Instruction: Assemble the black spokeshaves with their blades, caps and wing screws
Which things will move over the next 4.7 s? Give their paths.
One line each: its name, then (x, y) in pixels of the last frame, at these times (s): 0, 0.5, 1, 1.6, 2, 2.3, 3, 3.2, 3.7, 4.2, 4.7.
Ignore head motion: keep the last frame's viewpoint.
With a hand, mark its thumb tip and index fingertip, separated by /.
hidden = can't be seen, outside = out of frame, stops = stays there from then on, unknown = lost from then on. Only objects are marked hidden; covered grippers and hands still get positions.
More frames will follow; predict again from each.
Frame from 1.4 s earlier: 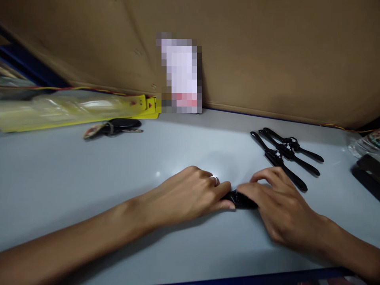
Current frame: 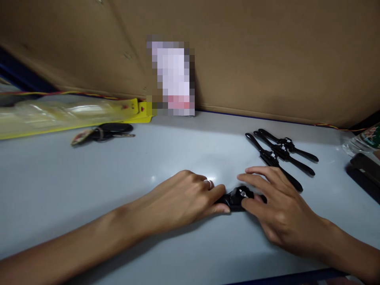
black spokeshave body: (240, 201) (241, 201) (240, 201) (240, 202) (236, 186) (241, 205) stops
black spokeshave body: (270, 159) (270, 159) (270, 159) (270, 159) (270, 159) (270, 160) (237, 182) (236, 182) (239, 181) stops
black blade cap: (240, 195) (240, 195) (240, 195) (239, 196) (241, 167) (241, 167) hidden hidden hidden hidden hidden
silver wing screw: (243, 193) (244, 193) (244, 192) (242, 195) (255, 193) stops
left hand: (230, 208)/(211, 200) (230, 208)/(211, 199) (230, 208)/(211, 200) (231, 207)/(208, 203) (227, 187)/(197, 202) (227, 206)/(208, 195) (228, 186)/(220, 187) (229, 186)/(220, 187) (228, 185)/(222, 184) (229, 187)/(221, 186) (228, 186)/(225, 183)
right hand: (258, 196)/(244, 204) (261, 192)/(243, 189) (257, 193)/(245, 201) (244, 185)/(241, 179) (284, 152)/(286, 161) (286, 172)/(289, 176) (247, 177)/(236, 178) (247, 174)/(235, 179) (256, 171)/(246, 179) (253, 174)/(241, 182) (254, 176)/(240, 181)

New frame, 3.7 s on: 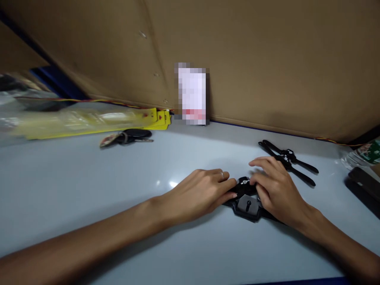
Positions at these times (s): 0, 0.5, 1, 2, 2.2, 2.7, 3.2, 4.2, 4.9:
black spokeshave body: (284, 162) (284, 162) (284, 162) (284, 162) (283, 162) (259, 164) (237, 170) (238, 170) (240, 172)
left hand: (234, 191)/(228, 190) (236, 193)/(228, 192) (235, 192)/(231, 189) (234, 192)/(231, 188) (234, 191)/(232, 188) (229, 174)/(235, 162) (224, 174)/(230, 171) stops
right hand: (261, 178)/(252, 186) (258, 181)/(246, 188) (259, 183)/(245, 187) (266, 174)/(254, 181) (289, 161)/(282, 163) (278, 168)/(269, 165) (243, 165)/(237, 167) (255, 166)/(239, 170) (257, 166)/(240, 168)

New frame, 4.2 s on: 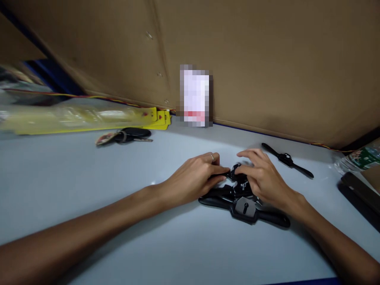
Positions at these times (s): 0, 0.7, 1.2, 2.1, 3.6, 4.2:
black spokeshave body: (286, 160) (286, 160) (286, 160) (288, 159) (230, 154) (233, 155)
left hand: (223, 176)/(230, 173) (224, 177)/(231, 173) (223, 177)/(230, 173) (224, 173)/(230, 176) (221, 163)/(225, 159) (220, 162)/(225, 160)
right hand: (254, 169)/(239, 173) (256, 169)/(240, 171) (256, 169)/(239, 171) (295, 161)/(288, 159) (234, 149)/(233, 152) (248, 152)/(233, 154)

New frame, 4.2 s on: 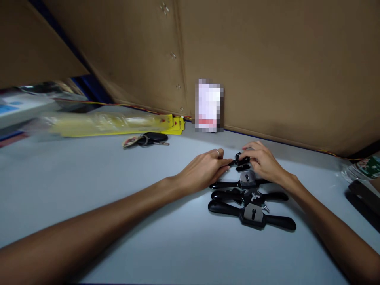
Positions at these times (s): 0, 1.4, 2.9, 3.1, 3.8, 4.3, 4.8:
black spokeshave body: (250, 197) (250, 197) (250, 197) (250, 197) (256, 198) (258, 190) (263, 182)
black spokeshave body: (248, 182) (248, 182) (248, 182) (248, 182) hidden hidden (264, 168)
black spokeshave body: (240, 159) (241, 161) (242, 162) (261, 159) (276, 160) stops
slotted steel blade: (248, 177) (248, 177) (248, 177) (248, 177) (248, 180) (256, 175) (265, 167)
black blade cap: hidden (241, 159) (239, 156) (238, 158) (238, 158) (238, 158) (225, 155)
black blade cap: (243, 168) (243, 168) hidden hidden hidden hidden (235, 157)
left hand: (228, 166)/(232, 164) (229, 167)/(233, 164) (229, 166)/(231, 166) (230, 164)/(234, 159) (245, 206)/(257, 175) (258, 185)/(257, 188) (231, 156)/(232, 156)
right hand: (254, 157)/(240, 158) (248, 154)/(240, 156) (258, 161)/(249, 161) (276, 162)/(263, 159) (266, 214)/(258, 189) (270, 190)/(265, 186) (286, 173)/(281, 176)

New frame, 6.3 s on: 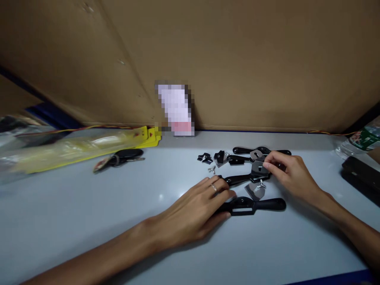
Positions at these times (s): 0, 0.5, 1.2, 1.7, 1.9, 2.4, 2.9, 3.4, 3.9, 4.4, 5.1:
slotted steel blade: (259, 168) (272, 170) (276, 178) stops
black blade cap: (221, 187) (221, 187) (216, 179) (215, 178) (216, 177) (216, 177) (216, 178) (215, 179) (218, 177) hidden hidden
left hand: (227, 207)/(236, 198) (225, 212)/(244, 203) (215, 181)/(217, 181) (215, 179)/(217, 174) (216, 179)/(217, 174) (214, 179)/(217, 174) (214, 179)/(217, 174) (214, 179)/(217, 174) (218, 176)/(220, 165) (257, 177)/(258, 167) (271, 180)/(274, 171)
right hand: (266, 161)/(268, 169) (276, 163)/(281, 173) (275, 167)/(275, 174) (296, 187)/(289, 159) (294, 185)/(290, 157) (297, 184)/(292, 157) (300, 186)/(293, 159) (300, 188)/(293, 163) (299, 190)/(291, 166) (299, 190)/(290, 167) (300, 189)/(292, 172)

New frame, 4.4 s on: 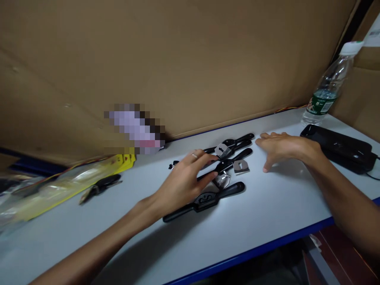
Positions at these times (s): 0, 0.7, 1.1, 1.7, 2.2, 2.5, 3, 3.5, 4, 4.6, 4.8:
slotted steel blade: (240, 166) (242, 164) (238, 161) (204, 192) (206, 193) stops
left hand: (216, 169)/(218, 160) (238, 167)/(241, 158) (240, 165)/(241, 163) (203, 188)/(201, 192) (207, 203)/(207, 192) (205, 207)/(206, 194) (204, 205)/(209, 189) (203, 206)/(207, 191) (207, 199)/(205, 188) (182, 163)/(184, 156) (193, 160)/(191, 154)
right hand: (266, 169)/(258, 151) (266, 168)/(260, 154) (266, 166)/(265, 154) (267, 165)/(264, 150) (268, 163)/(263, 148) (269, 163)/(265, 148) (268, 165)/(263, 144) (268, 164)/(265, 149) (269, 163)/(266, 151) (270, 161)/(265, 146) (269, 162)/(262, 142)

